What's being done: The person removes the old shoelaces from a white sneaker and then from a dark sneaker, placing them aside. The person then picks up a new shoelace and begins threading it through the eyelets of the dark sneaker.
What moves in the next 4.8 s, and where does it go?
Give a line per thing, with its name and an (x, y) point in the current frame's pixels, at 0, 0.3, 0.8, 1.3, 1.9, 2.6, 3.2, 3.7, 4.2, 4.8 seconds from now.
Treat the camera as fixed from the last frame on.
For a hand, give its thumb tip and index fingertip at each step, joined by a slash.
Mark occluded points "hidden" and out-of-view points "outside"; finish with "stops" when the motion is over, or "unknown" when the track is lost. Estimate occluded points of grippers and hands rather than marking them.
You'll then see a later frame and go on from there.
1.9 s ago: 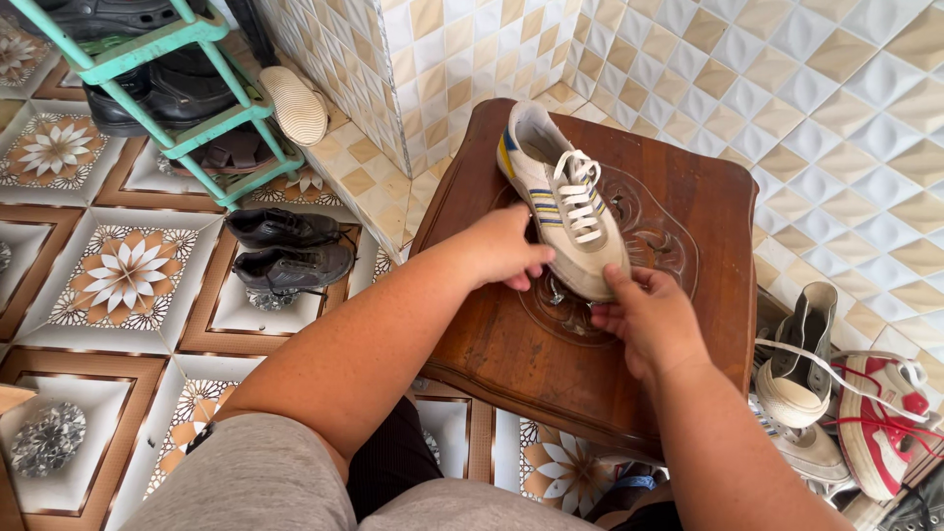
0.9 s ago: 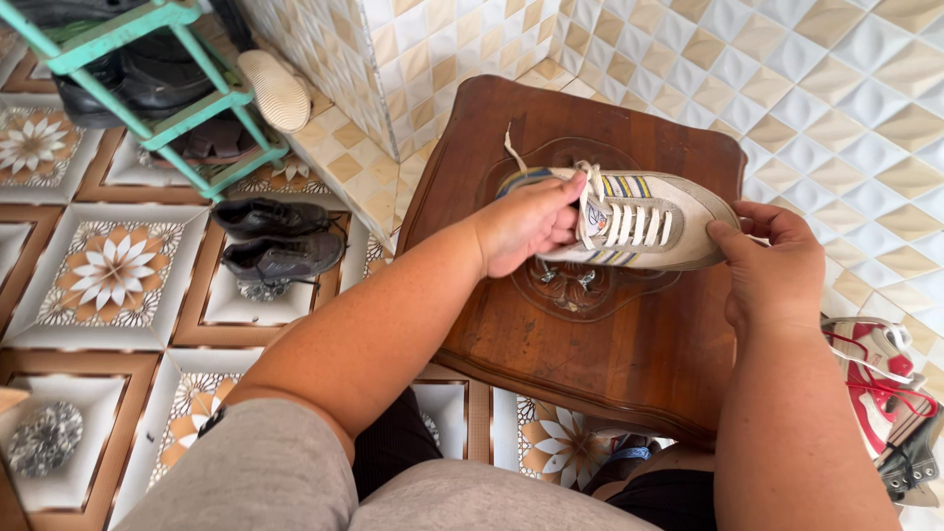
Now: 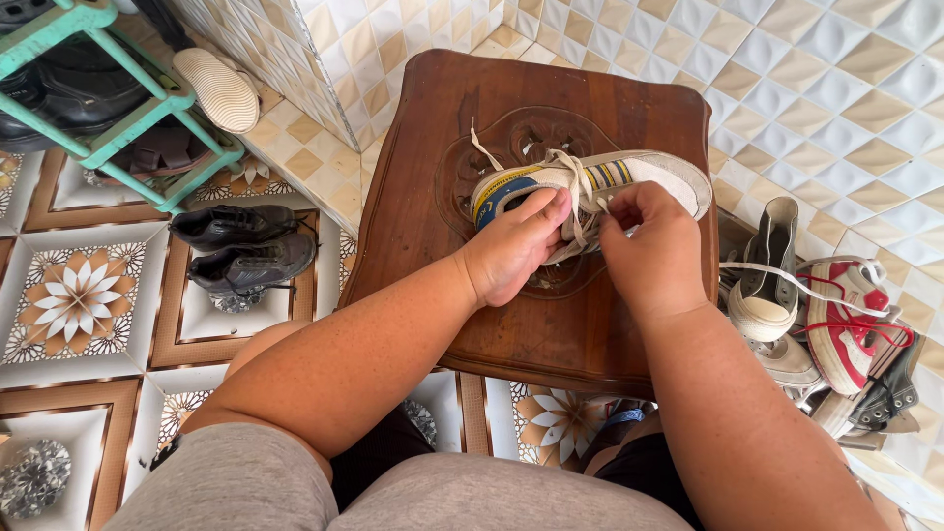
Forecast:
white striped sneaker: (594, 192) (590, 196) (594, 198) (594, 188) (592, 183) (576, 187) (565, 189) (563, 186) (569, 186) (574, 194)
off-white shoelace: (584, 207) (585, 213) (585, 209) (591, 200) (585, 223) (587, 207) (592, 225) (602, 223) (574, 207) (584, 221)
left hand: (557, 192)/(591, 194) (551, 187)/(586, 195) (553, 199)/(583, 213) (560, 205)/(579, 212) (550, 196)/(574, 200) (508, 150)/(553, 174) (520, 159)/(554, 174) (521, 155)/(552, 163) (544, 181)/(570, 197) (559, 203)/(574, 201)
right hand: (607, 221)/(616, 210) (620, 209)/(626, 198) (611, 197)/(614, 222) (631, 192)/(634, 221) (651, 191)/(632, 212) (713, 190)/(703, 219) (764, 182)/(754, 213) (671, 183)/(683, 185) (594, 208)/(590, 204) (612, 204)/(609, 212)

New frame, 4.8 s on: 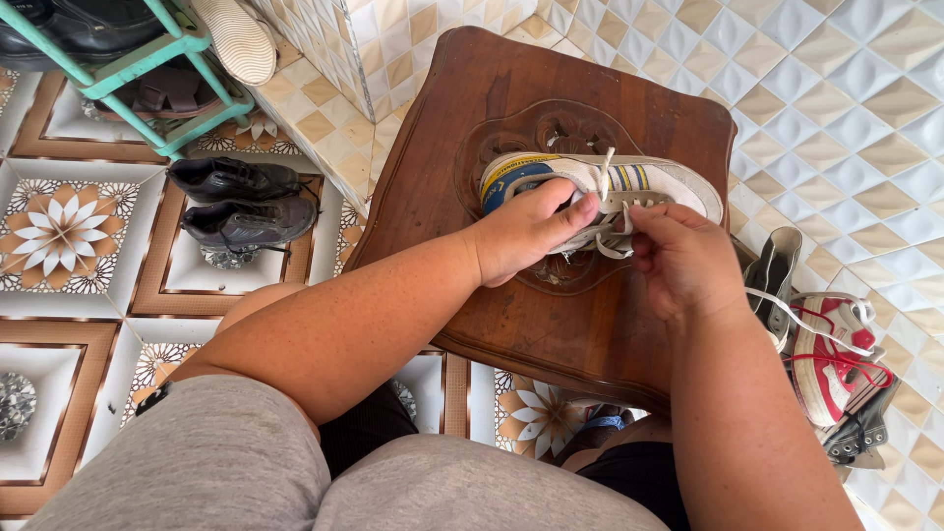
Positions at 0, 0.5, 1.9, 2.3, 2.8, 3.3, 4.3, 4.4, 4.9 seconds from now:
white striped sneaker: (605, 193) (605, 192) (597, 184) stops
off-white shoelace: (617, 221) (620, 231) (601, 219) (585, 233) (608, 220) (594, 222) (620, 216) stops
left hand: (591, 200)/(600, 201) (583, 185)/(595, 208) (565, 150)/(586, 164) (587, 167)/(595, 189) (575, 162)/(592, 181) (595, 180)/(601, 192) (592, 191)/(586, 191) (595, 198)/(584, 195) (592, 195)/(580, 202)
right hand: (638, 209)/(634, 217) (656, 197)/(647, 213) (674, 192)/(676, 211) (617, 227)/(588, 211) (647, 204)/(639, 199) (597, 240)/(590, 208) (669, 202)/(667, 203) (654, 217)/(650, 217) (699, 197)/(698, 204)

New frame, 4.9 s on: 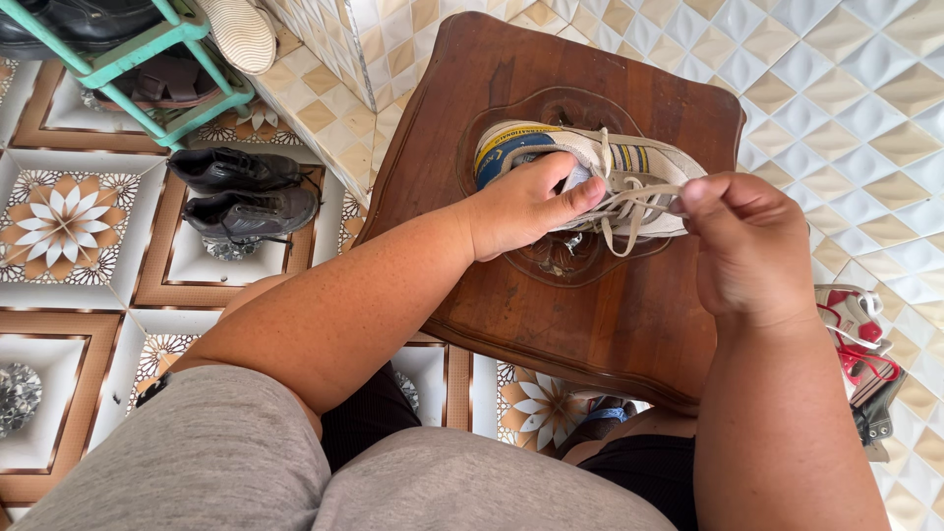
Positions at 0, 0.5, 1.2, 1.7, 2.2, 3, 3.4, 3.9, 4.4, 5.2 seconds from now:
off-white shoelace: (628, 204) (620, 215) (622, 203) (623, 206) (620, 214) (643, 197) (646, 223) (607, 206) (610, 195) (626, 224)
left hand: (598, 186)/(585, 193) (590, 174)/(586, 188) (612, 227)/(587, 215) (590, 189)/(585, 185) (597, 199)/(580, 197) (597, 203)/(573, 204) (582, 169)/(584, 186) (575, 157)/(599, 172) (602, 190)/(597, 198) (589, 173)/(591, 193)
right hand: (708, 187)/(707, 194) (668, 230)/(666, 247) (650, 191)/(649, 203) (721, 163)/(698, 203) (723, 163)/(729, 178) (760, 172)/(754, 187) (856, 176)/(820, 236) (622, 216)/(605, 201) (620, 232)/(614, 213) (675, 170)/(690, 178)

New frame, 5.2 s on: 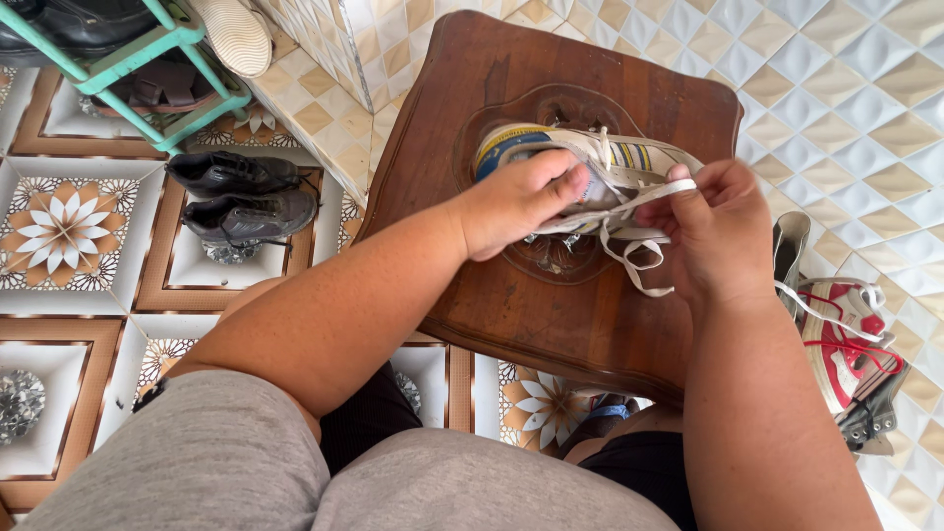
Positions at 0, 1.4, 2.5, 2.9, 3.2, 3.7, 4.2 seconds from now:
off-white shoelace: (625, 221) (599, 213) (603, 201) (631, 210) stops
left hand: (587, 171)/(590, 191) (594, 178)/(595, 171) (590, 174)/(586, 176) (584, 167)/(591, 161) (579, 167)/(583, 164) (599, 194)/(602, 176) (602, 196)/(606, 173)
right hand: (674, 166)/(689, 174) (612, 220)/(618, 190) (618, 214)/(620, 188) (728, 164)/(741, 176) (718, 206)/(721, 195) (632, 191)/(641, 190) (647, 194)/(649, 190)

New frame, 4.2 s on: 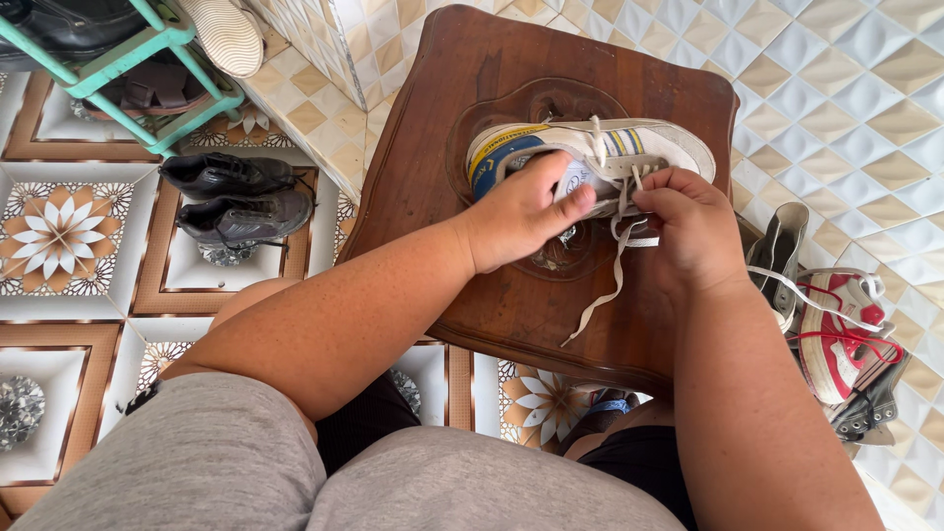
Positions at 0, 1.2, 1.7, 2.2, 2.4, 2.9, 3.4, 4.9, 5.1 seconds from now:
off-white shoelace: (622, 214) (607, 203) (609, 195) (609, 200) (615, 201) (612, 199) (615, 200) (595, 241) (595, 241)
left hand: (593, 194)/(597, 171) (565, 164)/(577, 165) (556, 163)/(571, 159) (585, 204)/(592, 166) (589, 209)/(587, 177) (575, 190)/(585, 153) (591, 208)/(580, 174) (604, 215)/(594, 144) (602, 213)/(595, 152)
right hand: (639, 191)/(641, 187) (718, 150)/(692, 173) (818, 141)/(744, 212) (627, 193)/(652, 167) (649, 185)/(656, 187) (716, 166)/(765, 142) (637, 181)/(646, 178) (628, 209)/(616, 195) (628, 215)/(620, 198)

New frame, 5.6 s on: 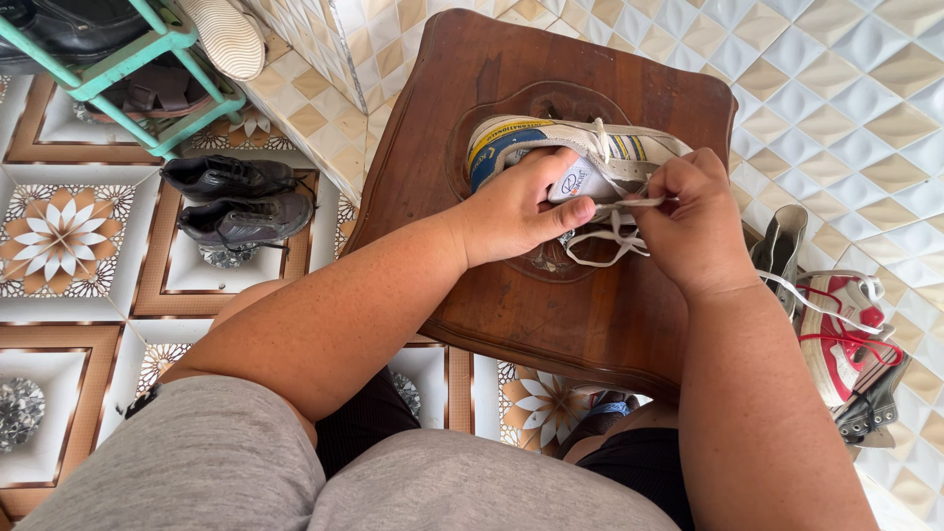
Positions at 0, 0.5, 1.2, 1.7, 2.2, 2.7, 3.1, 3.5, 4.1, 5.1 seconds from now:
off-white shoelace: (612, 221) (618, 216) (624, 210) (622, 209) (620, 192) (619, 197) (612, 204) (657, 179) (627, 186) (635, 202)
left hand: (593, 207)/(593, 150) (587, 196)/(595, 135) (582, 199)/(586, 147) (587, 202)/(589, 139) (577, 195)/(579, 136) (586, 196)/(584, 131) (590, 206)/(586, 133) (573, 189)/(578, 133) (586, 201)/(588, 138) (579, 200)/(574, 119)
right hand: (639, 205)/(655, 204) (666, 156)/(674, 167) (713, 167)/(719, 147) (616, 225)/(621, 193) (750, 184)/(749, 173) (647, 201)/(650, 188) (641, 196)/(641, 198) (871, 153)/(879, 160) (650, 197)/(654, 188) (681, 198)/(682, 192)

